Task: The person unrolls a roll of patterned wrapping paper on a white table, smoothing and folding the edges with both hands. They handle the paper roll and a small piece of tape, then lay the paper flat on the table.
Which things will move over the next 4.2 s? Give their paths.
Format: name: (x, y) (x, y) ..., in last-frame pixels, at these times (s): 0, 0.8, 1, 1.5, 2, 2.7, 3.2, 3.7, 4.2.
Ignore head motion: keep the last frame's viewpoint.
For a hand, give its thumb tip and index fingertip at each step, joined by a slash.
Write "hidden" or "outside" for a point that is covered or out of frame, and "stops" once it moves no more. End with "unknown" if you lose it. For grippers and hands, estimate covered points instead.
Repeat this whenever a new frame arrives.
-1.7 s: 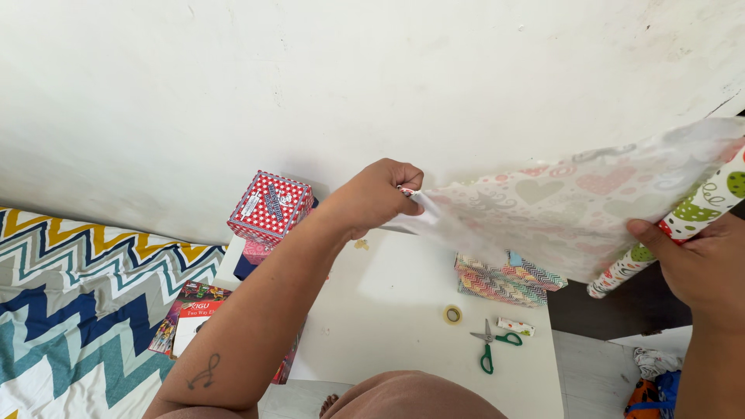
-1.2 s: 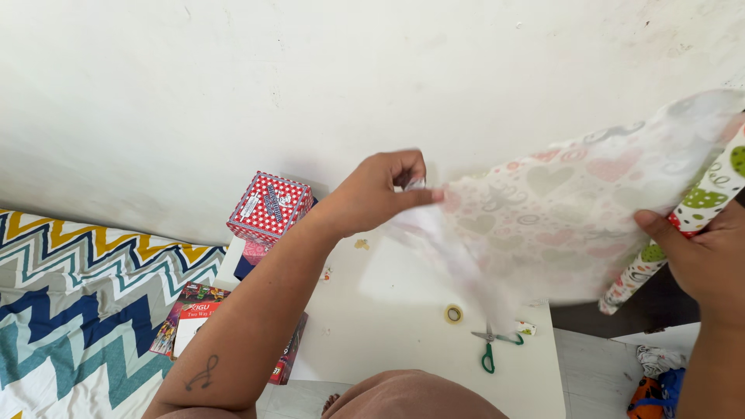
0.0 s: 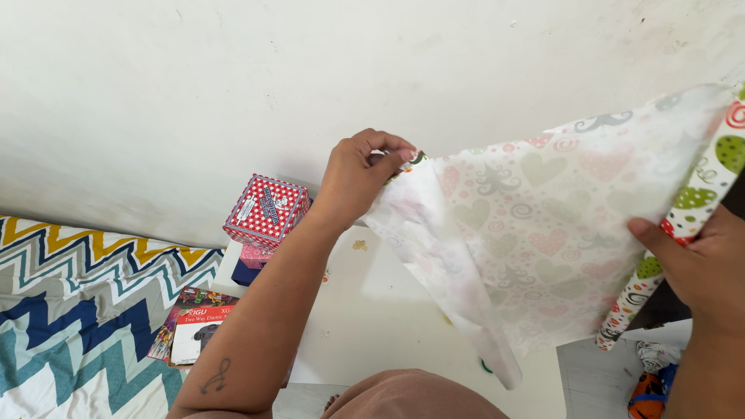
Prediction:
patterned wrapping paper roll: (576, 221) (592, 200) (578, 221) (547, 208) (534, 238) (510, 249) (506, 242) (500, 252) (519, 239)
left hand: (409, 153)/(411, 154) (457, 198)/(426, 157) (435, 167)/(412, 151) (409, 155)/(397, 137) (406, 162)/(399, 151) (400, 144)/(392, 142) (389, 138)/(382, 120) (378, 147)/(374, 117) (402, 168)/(407, 125)
right hand: (638, 232)/(645, 224) (668, 205)/(677, 198) (659, 239)/(668, 217) (596, 234)/(616, 219) (598, 252)/(626, 255) (552, 280)/(580, 291) (544, 290)/(569, 299) (555, 280)/(582, 282) (567, 256)/(719, 243)

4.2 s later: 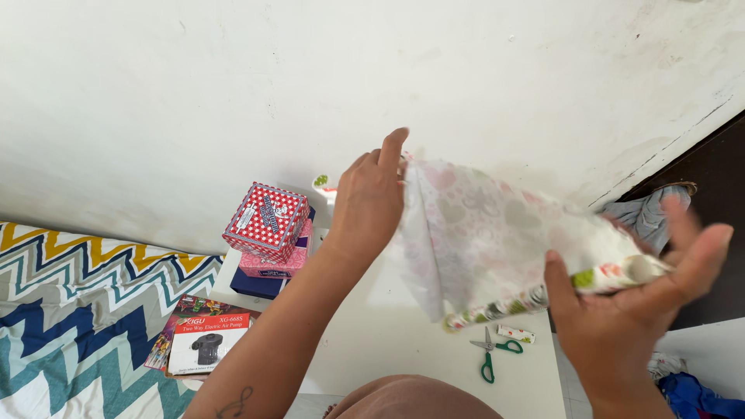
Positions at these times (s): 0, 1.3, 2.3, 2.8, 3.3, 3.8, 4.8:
patterned wrapping paper roll: (512, 244) (410, 284) (474, 243) (473, 272) (431, 273) (444, 279) (423, 265)
left hand: (397, 176)/(401, 134) (460, 202)/(456, 165) (394, 223)/(416, 191) (347, 224)/(360, 195) (401, 259)/(461, 230) (409, 270)/(481, 260) (377, 235)/(428, 226)
right hand: (560, 260)/(702, 246) (470, 216)/(488, 157) (496, 248)/(485, 211) (524, 271)/(477, 244) (483, 233)/(486, 202) (493, 246)/(490, 229) (495, 217)/(486, 203)

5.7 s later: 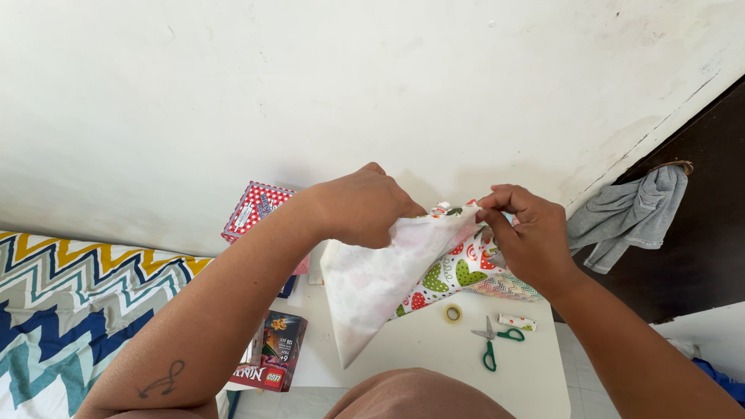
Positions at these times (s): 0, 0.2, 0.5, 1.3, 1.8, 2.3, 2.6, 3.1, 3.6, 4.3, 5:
patterned wrapping paper roll: (410, 265) (409, 262) (390, 251) (460, 225) (446, 225) (430, 245) (441, 247) (431, 263) (440, 271) (424, 253) (465, 244)
left hand: (374, 233)/(419, 226) (372, 229)/(411, 228) (400, 224)/(423, 191) (344, 232)/(367, 197) (415, 250)/(427, 229) (342, 222)/(340, 210) (355, 224)/(356, 210) (311, 203)/(306, 203) (299, 201)/(296, 203) (250, 190)/(245, 196) (265, 247)/(265, 193)
right hand: (485, 213)/(482, 211) (483, 204)/(485, 202) (465, 247)/(480, 202) (500, 234)/(492, 226) (445, 232)/(451, 217) (518, 274)/(522, 240) (512, 253)/(526, 242) (536, 282)/(550, 260) (546, 285)/(567, 269) (567, 279)/(575, 253) (657, 258)/(691, 251)

